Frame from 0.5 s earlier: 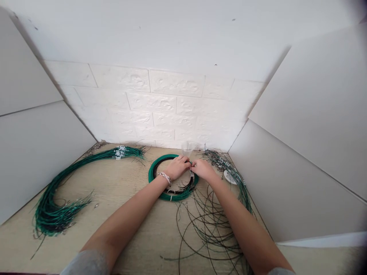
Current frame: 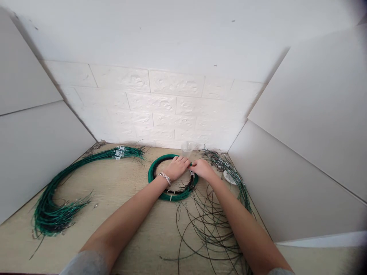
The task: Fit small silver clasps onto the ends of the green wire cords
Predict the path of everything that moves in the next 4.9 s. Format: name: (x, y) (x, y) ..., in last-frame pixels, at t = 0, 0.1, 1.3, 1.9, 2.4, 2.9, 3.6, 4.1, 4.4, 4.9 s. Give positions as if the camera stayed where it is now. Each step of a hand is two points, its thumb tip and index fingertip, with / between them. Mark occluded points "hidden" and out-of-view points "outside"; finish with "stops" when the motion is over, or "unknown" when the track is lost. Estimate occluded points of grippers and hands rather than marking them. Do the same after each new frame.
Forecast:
left hand: (188, 166)/(188, 166) (188, 167)/(188, 166) (187, 167)/(187, 167) (179, 153)/(182, 153) (190, 169)/(191, 168) stops

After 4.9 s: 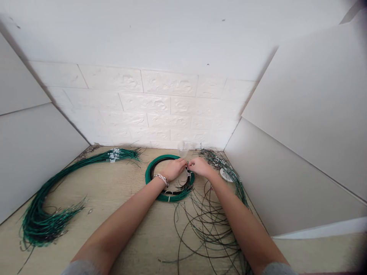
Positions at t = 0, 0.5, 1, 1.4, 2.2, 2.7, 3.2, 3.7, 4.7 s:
short dark green wire cord: hidden hidden hidden (179, 152) (171, 144) (174, 140) (172, 144) (170, 142) (178, 149)
left hand: (186, 166)/(185, 168) (186, 167)/(186, 168) (184, 168)/(185, 168) (170, 147)/(173, 149) (188, 157)/(188, 166) (173, 142)/(175, 141) (175, 141)/(174, 146) (168, 132)/(172, 138) unknown
right hand: (189, 168)/(188, 169) (190, 167)/(189, 170) (190, 171)/(188, 171) (189, 172)/(188, 170) (184, 152)/(181, 155) (181, 156)/(179, 160) (180, 156)/(178, 161) (188, 152)/(183, 148) (184, 154)/(186, 152)

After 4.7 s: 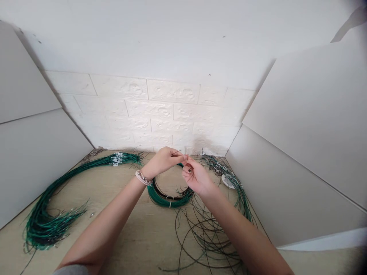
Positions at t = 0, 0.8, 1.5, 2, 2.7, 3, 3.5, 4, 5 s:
right hand: (186, 159)/(188, 157) (188, 154)/(187, 161) (187, 158)/(182, 156) (193, 150)/(193, 151) (191, 155)/(190, 157) (192, 156)/(190, 158) (192, 155)/(190, 158) (190, 154)/(191, 159) (189, 156)/(188, 156)

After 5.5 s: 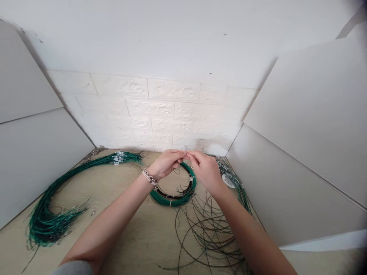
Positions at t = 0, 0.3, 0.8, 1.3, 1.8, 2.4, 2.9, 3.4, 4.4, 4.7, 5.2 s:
right hand: (190, 157)/(186, 154) (191, 157)/(187, 156) (192, 154)/(190, 157) (192, 153)/(191, 156) (192, 155)/(191, 158) (192, 155)/(191, 159) (189, 156)/(188, 159) (190, 155)/(188, 157) (191, 156)/(188, 159) stops

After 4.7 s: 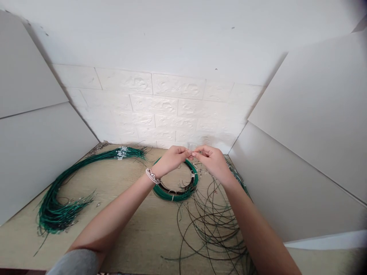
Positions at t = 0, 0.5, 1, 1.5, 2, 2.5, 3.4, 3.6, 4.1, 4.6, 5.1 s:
short dark green wire cord: (188, 155) (187, 157) (183, 158) (186, 159) (193, 155) (199, 150) (197, 155) stops
left hand: (193, 152)/(193, 161) (193, 152)/(193, 158) (189, 149)/(189, 154) (193, 151)/(191, 155) (195, 151)/(195, 156) (195, 153)/(196, 155) stops
right hand: (194, 154)/(192, 156) (196, 152)/(194, 156) (197, 147)/(193, 153) (186, 158)/(187, 159) (195, 152)/(194, 158) (206, 144)/(200, 149) (201, 157)/(211, 164) (200, 158)/(208, 166) (200, 158)/(205, 167) (200, 157)/(207, 166) (197, 158)/(204, 168)

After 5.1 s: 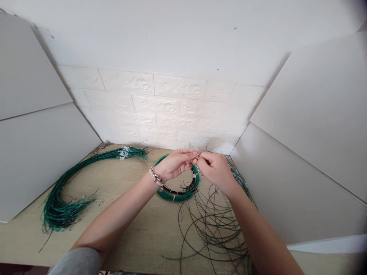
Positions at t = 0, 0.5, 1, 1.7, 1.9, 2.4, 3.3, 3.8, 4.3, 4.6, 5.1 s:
short dark green wire cord: (198, 155) (198, 156) (198, 155) (198, 155) (199, 155) (197, 153) (194, 153) (191, 151) (189, 154) (191, 156) (199, 159)
small silver clasp: (199, 154) (199, 155) (199, 154) (199, 154) hidden hidden hidden (192, 155) (189, 160) (191, 162) hidden
left hand: (199, 155)/(199, 156) (198, 156)/(199, 157) (197, 155)/(198, 157) (198, 156)/(199, 158) (199, 156)/(200, 158) (197, 153)/(198, 155) (195, 153)/(195, 153) (190, 144)/(189, 147) (191, 145)/(190, 147) (195, 150)/(195, 153) (200, 166)/(201, 170)
right hand: (198, 159)/(205, 168) (199, 159)/(206, 168) (199, 159)/(204, 168) (200, 159)/(206, 168) (200, 159)/(207, 168) (198, 158)/(203, 166) (197, 154)/(196, 155) (192, 158)/(192, 159) (202, 158)/(205, 148) (203, 153)/(205, 147) (199, 155)/(200, 150)

